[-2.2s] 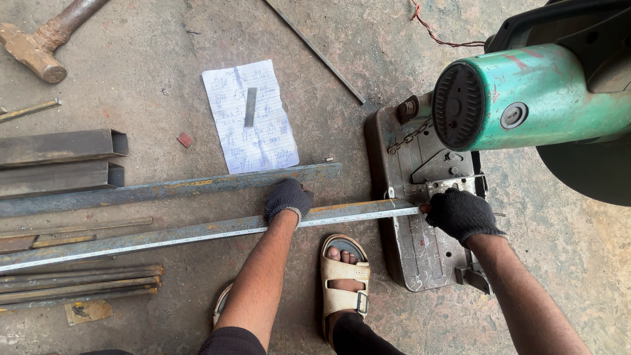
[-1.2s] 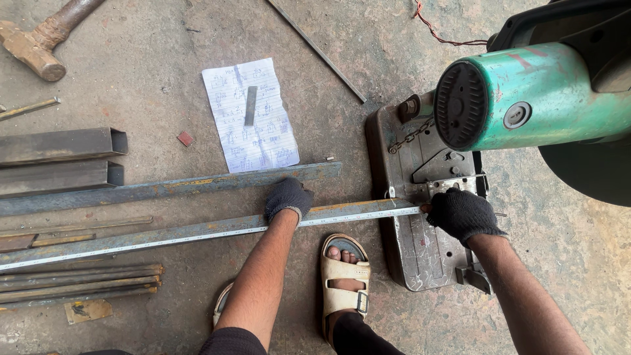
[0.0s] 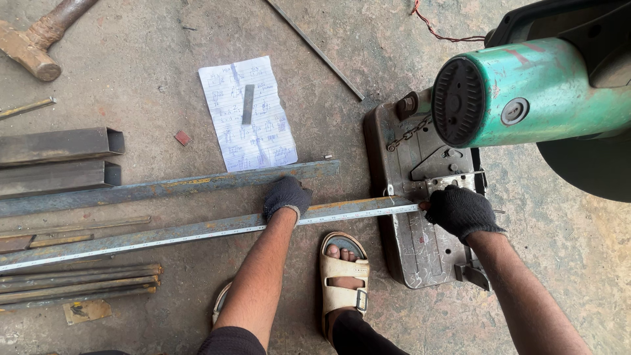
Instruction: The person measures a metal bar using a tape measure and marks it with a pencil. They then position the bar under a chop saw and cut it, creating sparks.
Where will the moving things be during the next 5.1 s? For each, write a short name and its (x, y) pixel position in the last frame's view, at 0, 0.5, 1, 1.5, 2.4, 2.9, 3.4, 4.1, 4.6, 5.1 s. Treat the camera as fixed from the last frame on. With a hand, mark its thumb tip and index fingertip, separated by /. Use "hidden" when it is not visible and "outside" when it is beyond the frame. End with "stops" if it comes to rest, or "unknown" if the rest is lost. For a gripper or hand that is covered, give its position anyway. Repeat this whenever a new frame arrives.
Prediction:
left hand: (309, 191)/(299, 188) (300, 194)/(291, 193) (301, 193)/(292, 193) (304, 193)/(295, 189) (304, 193)/(294, 190) (305, 194)/(295, 190) (305, 195)/(296, 191) (304, 195)/(295, 194) (303, 201)/(294, 203) (301, 200)/(296, 208)

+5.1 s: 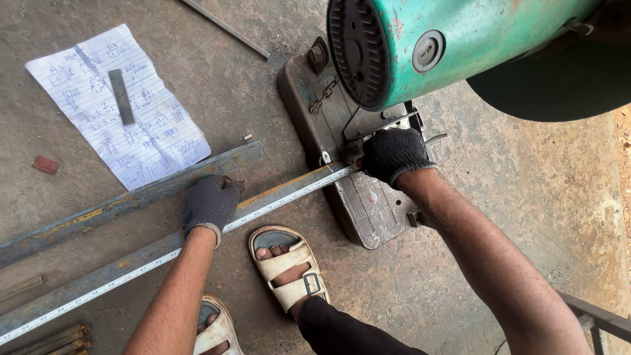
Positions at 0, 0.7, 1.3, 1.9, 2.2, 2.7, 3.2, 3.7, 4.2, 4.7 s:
small white chalk marker: (231, 182) (229, 185) (230, 184) (229, 183) (229, 181) (319, 172) (316, 174) (319, 173) (322, 175) (323, 175)
left hand: (235, 185)/(233, 193) (237, 186)/(234, 193) (236, 188)/(233, 196) (236, 189)/(232, 196) (230, 183)/(228, 187) (319, 176)/(314, 165) (314, 178)/(312, 169) (314, 175)/(313, 168) (323, 176)/(319, 165) (325, 175)/(321, 169)
right hand: (360, 166)/(375, 162) (360, 166)/(373, 160) (360, 167)/(373, 162) (361, 168)/(374, 162) (361, 166)/(373, 163) (363, 166)/(373, 163) (359, 174)/(373, 165) (347, 177)/(372, 165) (345, 178)/(371, 167) (351, 178)/(360, 164)

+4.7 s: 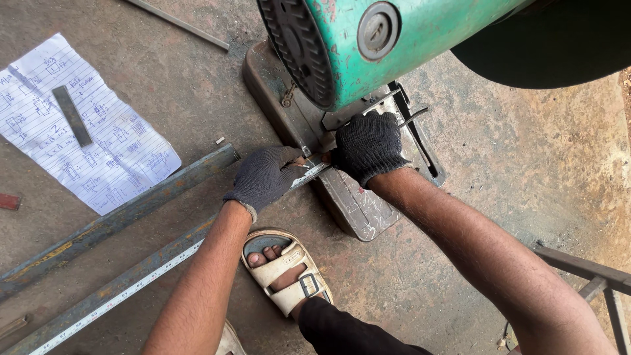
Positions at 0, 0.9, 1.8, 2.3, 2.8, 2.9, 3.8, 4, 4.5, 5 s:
right hand: (331, 166)/(339, 148) (327, 165)/(333, 145) (325, 165)/(349, 150) (326, 165)/(349, 150) (325, 164)/(349, 148) (326, 163)/(343, 146) (327, 165)/(352, 147) (325, 164)/(344, 146) stops

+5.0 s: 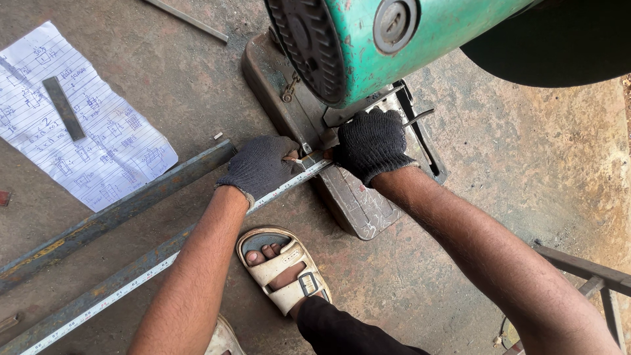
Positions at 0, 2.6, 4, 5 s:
small white chalk marker: (298, 163) hidden (76, 275) (79, 276)
left hand: (291, 165)/(291, 151) (48, 236)/(41, 222) (81, 284)/(73, 278) (83, 286)/(79, 282)

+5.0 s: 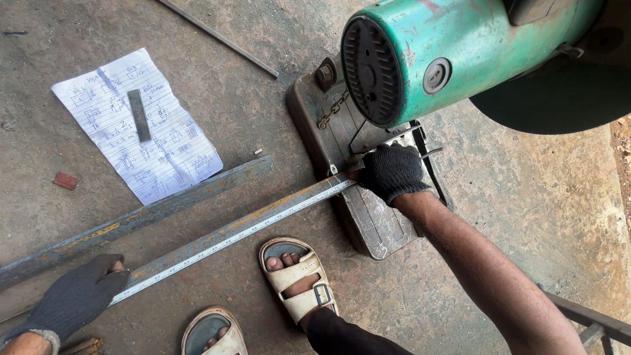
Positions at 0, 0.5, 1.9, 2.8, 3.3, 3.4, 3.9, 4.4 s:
small white chalk marker: (118, 268) (119, 268) (122, 269) (134, 252) (135, 252) (138, 252) (142, 251) (162, 244)
left hand: (123, 276)/(116, 275) (124, 276)/(118, 272) (125, 275)/(117, 274) (139, 259)/(134, 257) (138, 256)/(132, 260) (139, 255)/(134, 260) (146, 253)/(140, 252) (163, 249)/(161, 245)
right hand: (350, 180)/(363, 164) (351, 181)/(368, 169) (351, 180)/(373, 172) (356, 177)/(375, 172) (357, 180)/(378, 178) stops

